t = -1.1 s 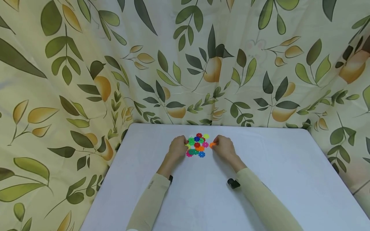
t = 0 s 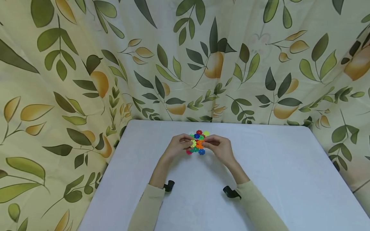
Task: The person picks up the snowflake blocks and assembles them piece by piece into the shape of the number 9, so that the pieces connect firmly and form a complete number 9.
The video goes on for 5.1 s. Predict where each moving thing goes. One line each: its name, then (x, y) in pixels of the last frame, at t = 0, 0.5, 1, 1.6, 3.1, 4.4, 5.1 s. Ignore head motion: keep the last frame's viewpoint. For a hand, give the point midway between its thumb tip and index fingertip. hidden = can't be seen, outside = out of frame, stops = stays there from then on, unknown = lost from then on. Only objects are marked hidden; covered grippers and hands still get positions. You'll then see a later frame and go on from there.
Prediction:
yellow snowflake block: (193, 144) (195, 146) (193, 146) (187, 144) (189, 146) (190, 149) (188, 149)
orange snowflake block: (200, 143) (199, 144) (197, 143) (192, 143) (194, 143) (193, 146) (192, 146)
blue snowflake block: (202, 151) (202, 151) (202, 151) (202, 150) (200, 141) (197, 144) (196, 143)
right hand: (209, 142) (209, 144) (207, 144) (209, 151) (209, 140) (206, 143) (206, 141)

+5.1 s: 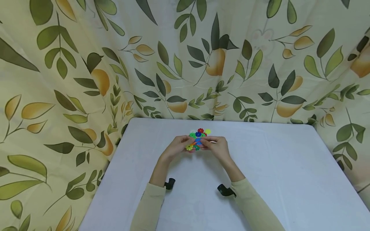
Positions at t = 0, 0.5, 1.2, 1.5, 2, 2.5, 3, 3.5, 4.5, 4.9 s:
blue snowflake block: (197, 141) (192, 139) (191, 141) (191, 141) (191, 140) (192, 141) (192, 141) (193, 143) (190, 142) (188, 140)

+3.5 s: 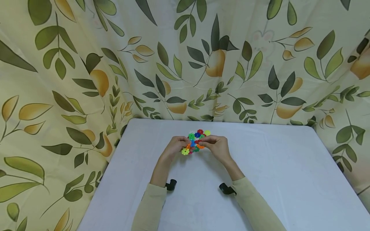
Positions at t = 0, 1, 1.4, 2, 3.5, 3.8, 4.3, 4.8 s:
orange snowflake block: (201, 147) (201, 147) (201, 147) (199, 144) (200, 139) (200, 140) (198, 141) (197, 141)

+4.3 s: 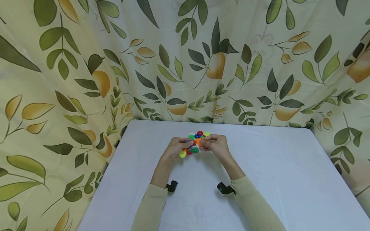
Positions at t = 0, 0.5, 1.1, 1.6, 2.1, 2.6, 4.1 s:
orange snowflake block: (201, 148) (201, 148) (201, 148) (203, 147) (203, 147) (203, 148) (201, 139)

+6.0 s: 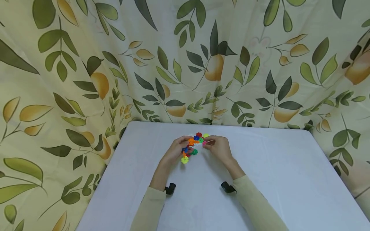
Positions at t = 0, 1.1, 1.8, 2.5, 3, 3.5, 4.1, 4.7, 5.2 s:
blue snowflake block: (186, 150) (186, 153) (185, 153) (184, 151) (185, 153) (185, 153) (180, 153) (178, 154) (178, 155)
red snowflake block: (188, 146) (187, 149) hidden hidden hidden hidden (182, 148) stops
orange snowflake block: (191, 142) (190, 144) (189, 142) (188, 141) (190, 142) (189, 143) (182, 141) (181, 145) (182, 147)
orange snowflake block: (197, 142) (194, 141) (193, 142) (194, 141) (195, 143) (194, 143) (187, 142) (185, 143) (185, 145)
pink snowflake block: (205, 144) (203, 143) (201, 140) (200, 141) (201, 142) (199, 142) (192, 139) (188, 138) (188, 138)
right hand: (210, 143) (211, 142) (209, 139) (209, 140) (209, 141) (208, 141) (205, 138) (197, 151) (202, 147)

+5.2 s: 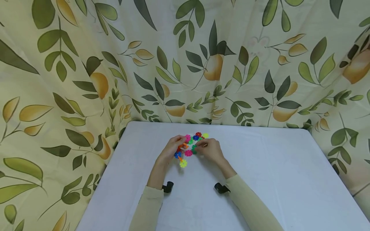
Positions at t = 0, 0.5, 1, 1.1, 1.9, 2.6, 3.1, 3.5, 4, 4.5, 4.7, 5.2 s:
yellow snowflake block: (183, 164) (185, 164) (186, 164) (186, 164) (189, 165) (186, 162) (191, 161) (194, 164) (193, 167) stops
orange snowflake block: (180, 159) (181, 160) (183, 160) (183, 160) (186, 161) (182, 159) (187, 160) (189, 161) (188, 164) stops
blue snowflake block: (177, 155) (178, 155) (180, 156) (180, 156) (183, 157) (179, 155) (182, 156) (183, 159) stops
red snowflake block: (179, 150) (180, 150) (182, 150) (182, 150) (185, 152) (179, 151) (181, 152) (182, 154) stops
green snowflake block: (194, 148) (196, 138) (196, 138) (196, 139) (196, 141) (190, 138) stops
green snowflake block: (194, 152) (194, 152) (194, 152) (194, 152) (194, 152) (194, 151) (195, 151) (197, 144) (198, 139) (197, 141) stops
right hand: (202, 147) (205, 139) (204, 139) (204, 140) (204, 141) (201, 148) (202, 151) (205, 143) (207, 138) (206, 139) stops

